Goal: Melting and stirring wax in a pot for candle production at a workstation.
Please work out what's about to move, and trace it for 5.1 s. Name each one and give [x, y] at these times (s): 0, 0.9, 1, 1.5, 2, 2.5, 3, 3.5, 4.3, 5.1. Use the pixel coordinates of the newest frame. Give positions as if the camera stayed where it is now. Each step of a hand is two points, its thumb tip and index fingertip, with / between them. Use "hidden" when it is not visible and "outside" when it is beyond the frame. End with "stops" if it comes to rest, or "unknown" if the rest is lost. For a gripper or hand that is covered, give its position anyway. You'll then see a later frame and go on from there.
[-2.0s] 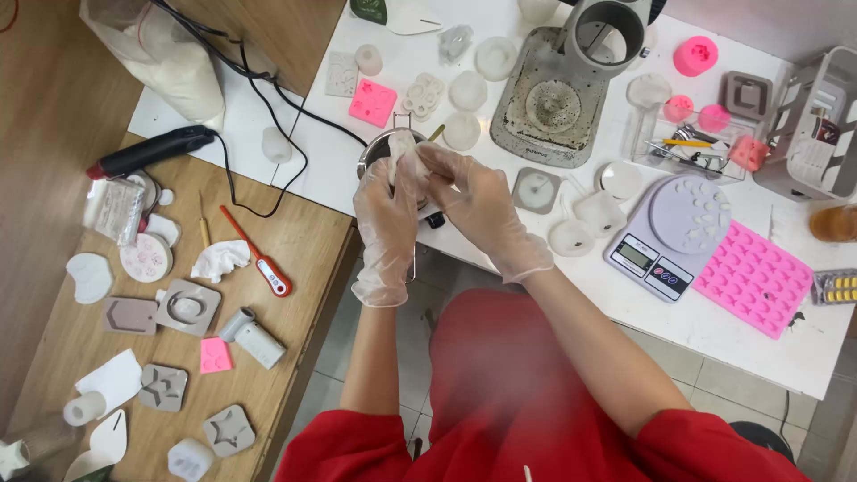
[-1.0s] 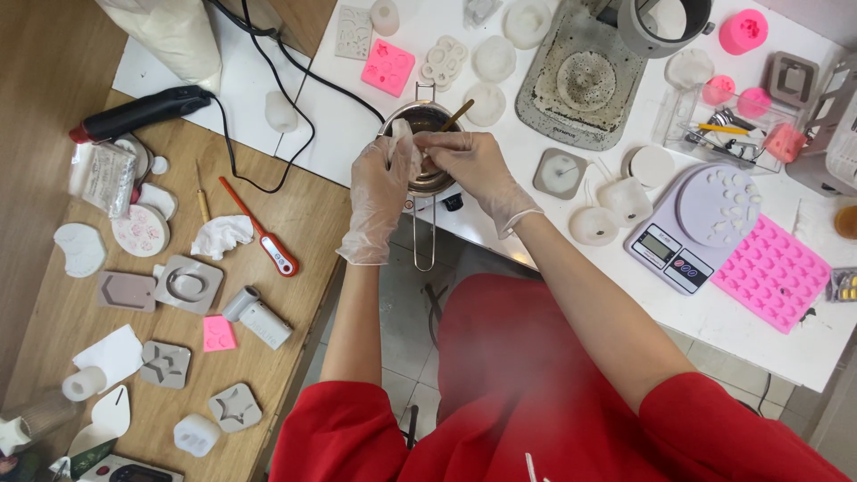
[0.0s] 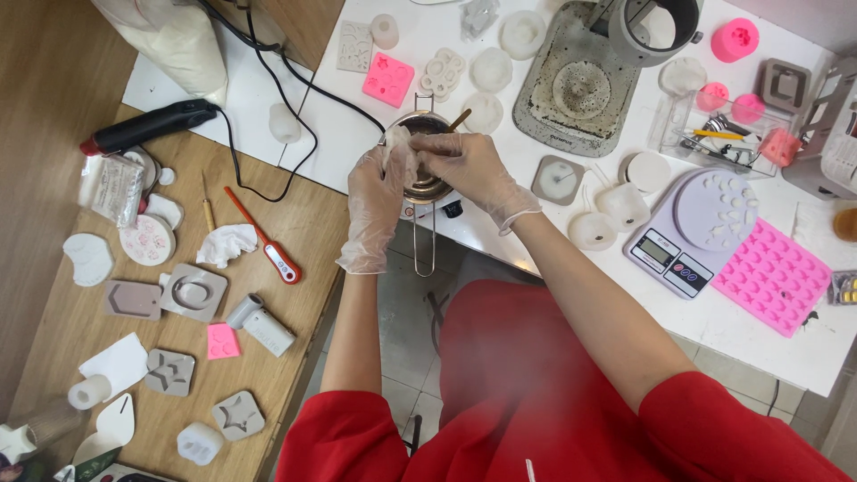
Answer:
translucent white silicone flower mold: [399, 151] [395, 145] [396, 146] [393, 145] [388, 130] [392, 131] [376, 137] [388, 158] [535, 236] [503, 153]
left hand: [400, 146]/[396, 169] [398, 146]/[394, 163] [406, 146]/[398, 165] [395, 147]/[391, 164] [393, 143]/[392, 151] [401, 146]/[400, 157] [374, 150]/[383, 154] [367, 151]/[392, 156] [497, 262]/[474, 252] [474, 282]/[468, 275]
right hand: [420, 163]/[415, 144] [417, 152]/[415, 132] [410, 159]/[412, 135] [418, 154]/[411, 137] [416, 148]/[416, 133] [404, 148]/[411, 138] [418, 149]/[415, 135] [419, 132]/[421, 126] [532, 239]/[530, 222] [492, 161]/[492, 127]

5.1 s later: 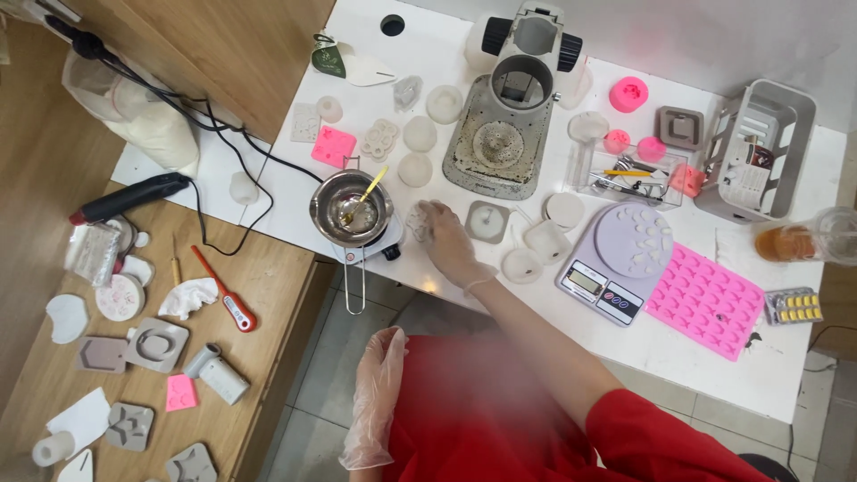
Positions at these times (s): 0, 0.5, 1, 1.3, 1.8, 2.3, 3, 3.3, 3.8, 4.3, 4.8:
translucent white silicone flower mold: [422, 222] [444, 227] stops
black hot plate knob: [391, 252] [391, 252] [407, 254] [409, 256] [411, 259] [415, 263] stops
left hand: [398, 339]/[400, 334] [365, 369]/[374, 363] [370, 373]/[376, 366] [372, 362]/[376, 359] [366, 371]/[371, 366] [357, 368]/[364, 366] [348, 372]/[360, 370] [345, 373]/[359, 371] [345, 373]/[358, 371] [348, 354]/[356, 353] [341, 274]/[322, 274]
right hand: [425, 229]/[422, 200] [413, 273]/[425, 249] [404, 260]/[421, 249] [401, 256]/[411, 256] [407, 263]/[421, 262] [412, 267]/[422, 259] [414, 267]/[422, 265] [418, 266]/[424, 268] [417, 270]/[426, 272] [415, 276]/[426, 278] [423, 199]/[443, 185]

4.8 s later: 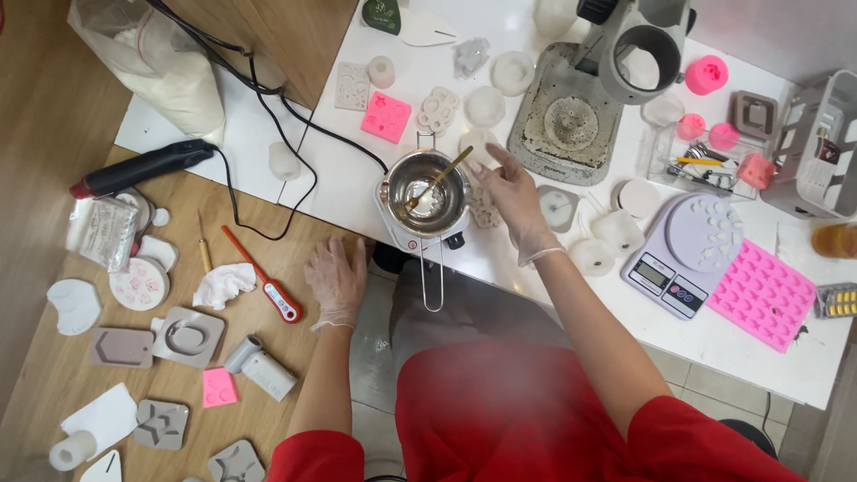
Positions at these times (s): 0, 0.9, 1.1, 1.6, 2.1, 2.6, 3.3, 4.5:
left hand: [364, 242]/[341, 240] [378, 267]/[374, 230] stops
right hand: [473, 168]/[487, 151] [446, 181]/[442, 193] [461, 167]/[458, 179] [453, 166]/[452, 176] [459, 162]/[454, 171] [454, 170]/[451, 183] [458, 172]/[455, 175] [464, 155]/[459, 179]

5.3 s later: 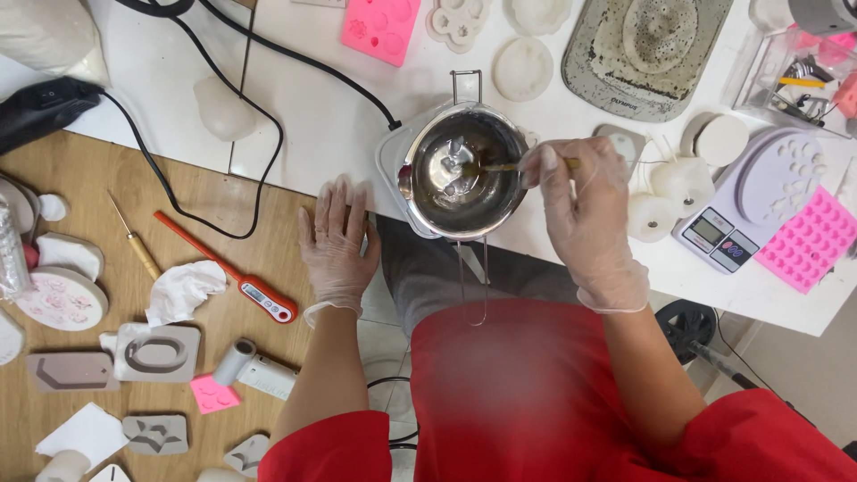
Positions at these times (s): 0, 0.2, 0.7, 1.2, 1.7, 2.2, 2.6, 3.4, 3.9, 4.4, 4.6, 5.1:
gold stirring spoon: [516, 166] [503, 178] [500, 167] [501, 169] [522, 158] [512, 156] [507, 166] [500, 169] [496, 171] [507, 182] [516, 169] [511, 164]
right hand: [552, 152]/[528, 170] [532, 164]/[511, 182] [526, 157]/[508, 173] [527, 161]/[510, 175] [553, 151]/[531, 167] [543, 152]/[522, 168] [537, 158]/[519, 173] [522, 166]/[500, 174] [524, 171]/[503, 178] [532, 177]/[517, 187] [539, 168]/[521, 179] [534, 163]/[518, 178]

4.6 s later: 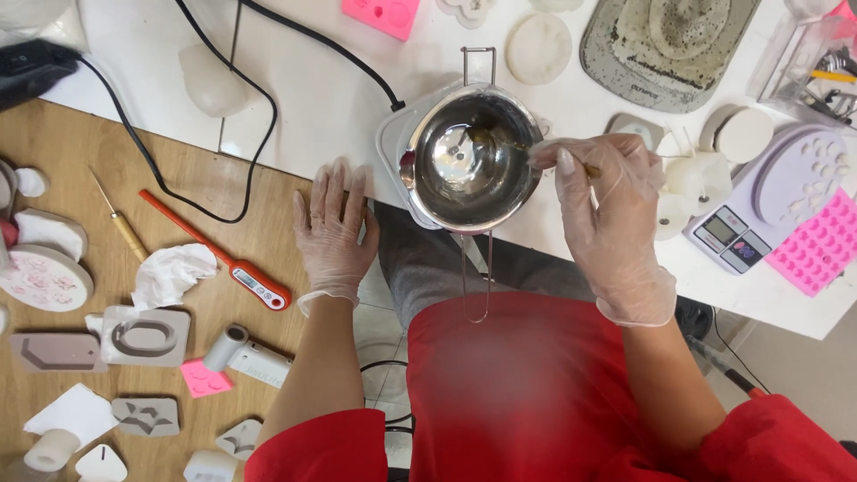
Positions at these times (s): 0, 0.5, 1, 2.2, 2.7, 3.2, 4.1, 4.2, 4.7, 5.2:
right hand: [561, 152]/[539, 163] [556, 146]/[536, 162] [581, 141]/[559, 162] [573, 148]/[552, 168] [567, 143]/[549, 165] [558, 150]/[544, 174] [558, 148]/[542, 176] [563, 143]/[542, 165] [558, 140]/[538, 166] [544, 148]/[530, 173]

